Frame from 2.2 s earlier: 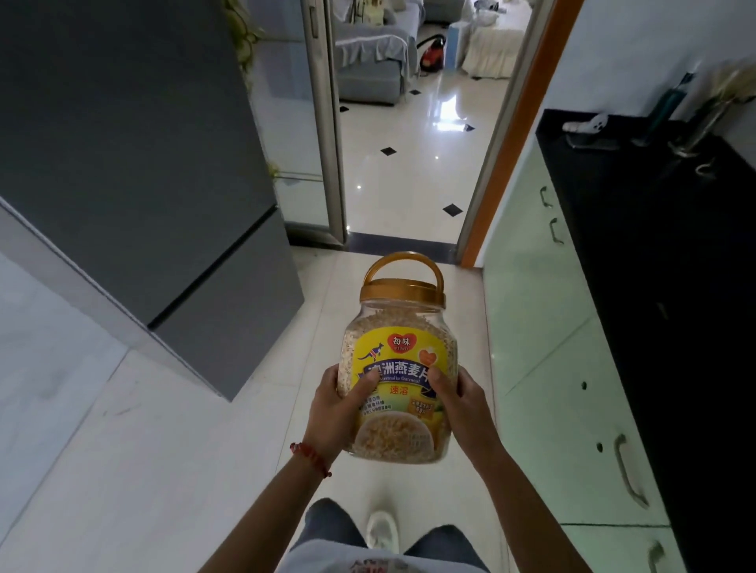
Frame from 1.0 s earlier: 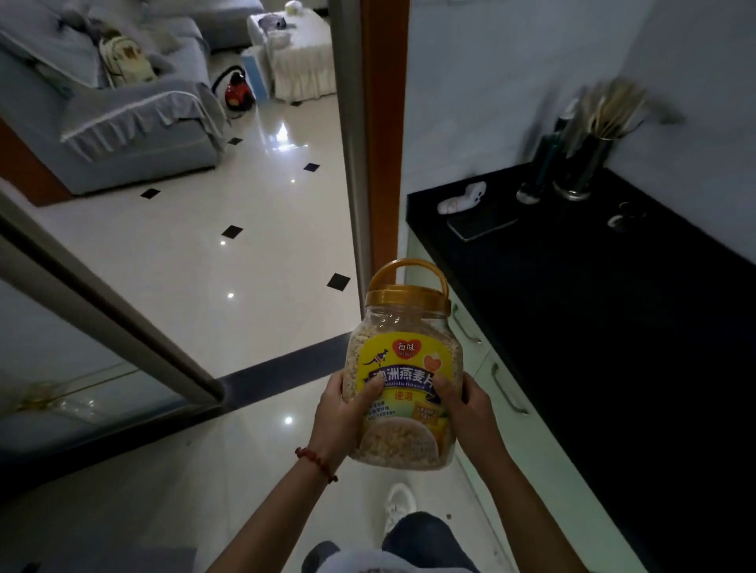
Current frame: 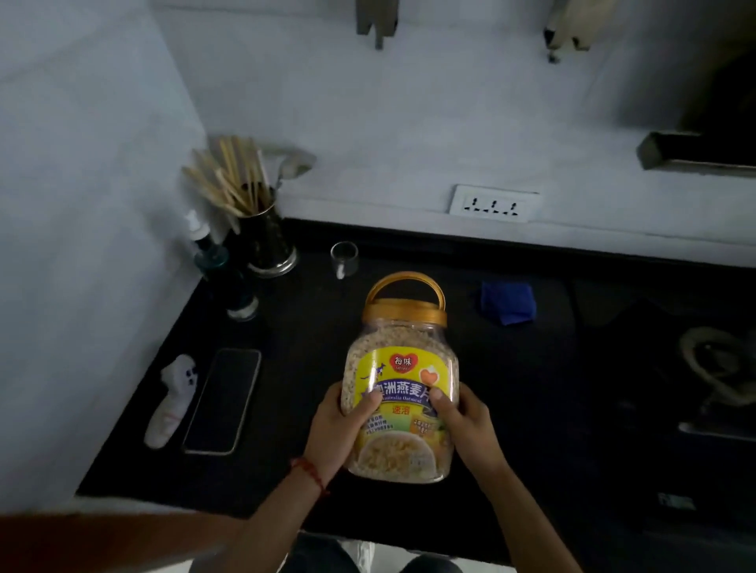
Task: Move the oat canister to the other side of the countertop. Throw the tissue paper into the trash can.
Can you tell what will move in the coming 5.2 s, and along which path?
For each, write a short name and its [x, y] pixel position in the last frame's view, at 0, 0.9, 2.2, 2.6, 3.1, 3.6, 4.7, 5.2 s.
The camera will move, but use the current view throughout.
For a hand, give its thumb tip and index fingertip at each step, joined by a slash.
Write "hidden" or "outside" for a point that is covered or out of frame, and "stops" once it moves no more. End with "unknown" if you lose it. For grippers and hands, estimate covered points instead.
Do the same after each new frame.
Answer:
oat canister with gold lid and yellow label: [402, 390] [413, 314] [415, 244] [408, 242] [408, 242] hidden hidden hidden
left hand: [382, 395]/[369, 382] [387, 336]/[377, 289] [399, 260]/[385, 250] [435, 338]/[435, 333] [634, 565]/[628, 556] outside outside outside
right hand: [424, 395]/[423, 381] [420, 340]/[448, 289] [441, 273]/[454, 258] [537, 391]/[548, 379] outside outside unknown

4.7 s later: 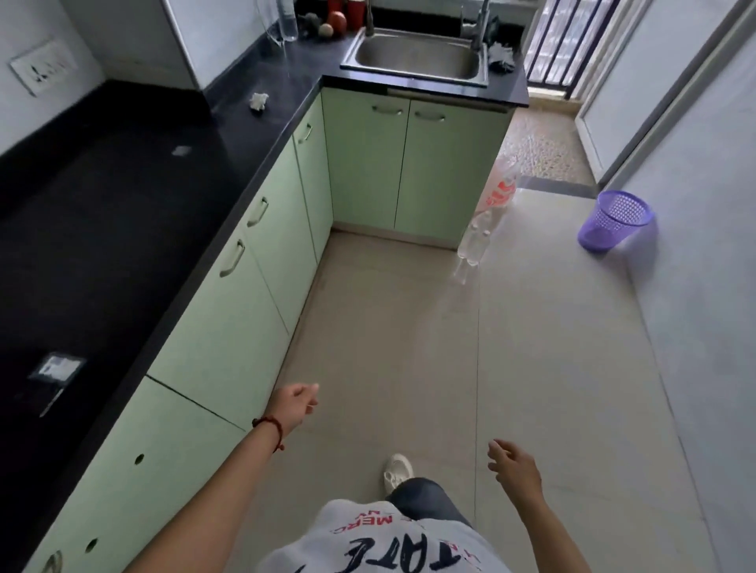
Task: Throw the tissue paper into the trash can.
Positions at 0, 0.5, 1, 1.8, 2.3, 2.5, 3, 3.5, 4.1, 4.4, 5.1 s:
crumpled white tissue: [257, 103] [257, 103] [257, 103] [259, 106] [263, 128] [277, 123] [379, 148] [507, 214] [607, 243] [644, 217] [685, 197]
left hand: [316, 385]/[320, 398] [300, 311]/[303, 321] [308, 163]/[311, 170] [269, 138]/[254, 151] [269, 141]/[255, 151] [273, 145]/[258, 154] [309, 125]/[306, 135] [416, 159]/[412, 167] [514, 169]/[510, 177] [555, 148]/[557, 148] [632, 115]/[634, 115]
right hand: [488, 445]/[486, 446] [435, 253]/[433, 258] [394, 184]/[394, 191] [262, 84]/[256, 83] [263, 105]/[256, 105] [272, 98]/[267, 98] [369, 125]/[374, 124] [503, 185]/[510, 187] [614, 207]/[620, 213] [654, 181]/[659, 186] [704, 158]/[704, 163]

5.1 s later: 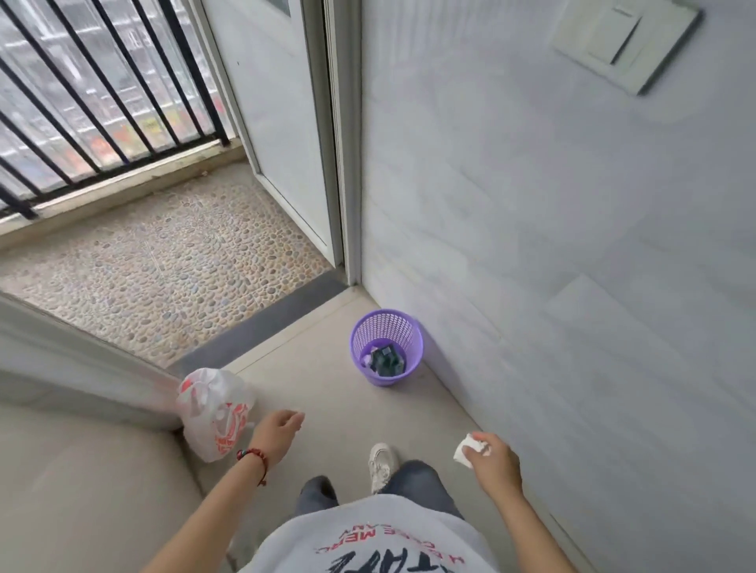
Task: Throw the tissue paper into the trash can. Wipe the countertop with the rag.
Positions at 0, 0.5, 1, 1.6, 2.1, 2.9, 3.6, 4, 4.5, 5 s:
crumpled white tissue: [470, 449] [414, 344] [369, 325] [369, 325] hidden hidden hidden hidden hidden hidden
left hand: [301, 415]/[304, 426] [289, 357]/[289, 362] [293, 335]/[292, 342] [269, 346]/[272, 351] [295, 552]/[300, 546] outside unknown
right hand: [466, 450]/[468, 438] [403, 323]/[405, 318] [396, 311]/[411, 309] [400, 308]/[406, 300] [376, 377]/[370, 369] outside outside unknown

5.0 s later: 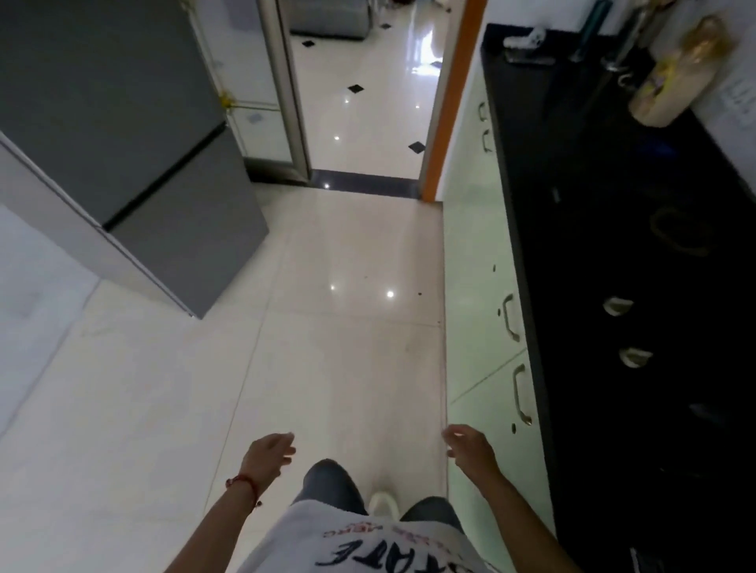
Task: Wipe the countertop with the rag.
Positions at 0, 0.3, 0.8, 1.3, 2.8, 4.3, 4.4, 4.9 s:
blue rag: [659, 151] [659, 151] [659, 151] [659, 151] [659, 151] [620, 145] [596, 147] [551, 134]
left hand: [292, 436]/[297, 445] [288, 359]/[292, 367] [306, 191]/[308, 200] [327, 136]/[327, 146] [505, 88]/[510, 94] [531, 107]/[533, 117] [530, 106]/[531, 117] [531, 100]/[529, 118]
right hand: [443, 433]/[442, 431] [423, 331]/[423, 333] [417, 243]/[420, 249] [422, 152]/[424, 159] [536, 125]/[539, 130] [607, 145]/[629, 142] [579, 149]/[599, 146] [561, 125]/[575, 142]

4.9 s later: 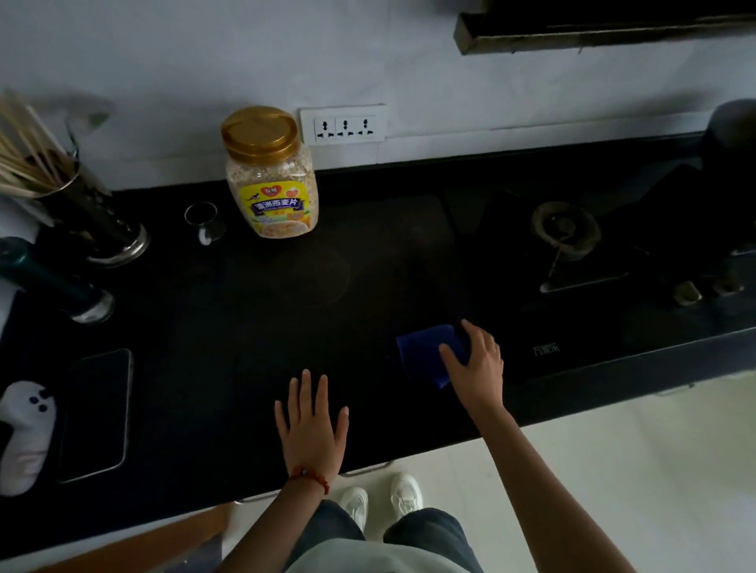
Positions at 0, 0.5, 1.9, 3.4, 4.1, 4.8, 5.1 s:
blue rag: [430, 354] [442, 378] outside outside outside outside outside
left hand: [341, 395]/[324, 388] [347, 418]/[332, 390] outside outside outside outside outside
right hand: [440, 343]/[461, 320] [438, 372]/[459, 356] outside outside outside outside outside

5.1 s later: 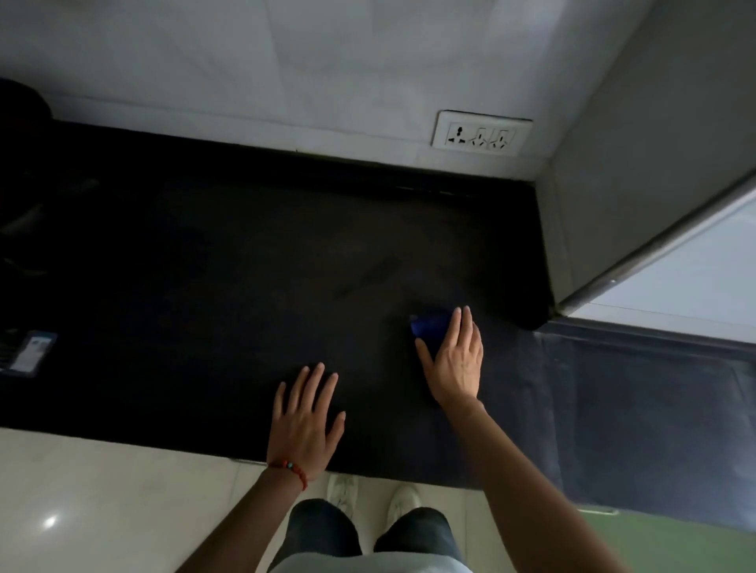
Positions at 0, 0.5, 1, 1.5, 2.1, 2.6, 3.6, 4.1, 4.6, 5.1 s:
blue rag: [436, 331] [429, 301] [384, 320] [440, 316] [408, 319] [369, 362] outside outside outside outside
left hand: [340, 402]/[329, 383] [339, 398]/[327, 380] [338, 401]/[327, 378] [339, 412]/[329, 377] [339, 414]/[328, 381] [301, 430]/[287, 399] outside outside outside outside
right hand: [419, 341]/[459, 313] [416, 310]/[434, 283] [377, 332]/[388, 302] [432, 324]/[446, 301] [416, 305]/[441, 284] [368, 348]/[380, 325] outside outside outside outside

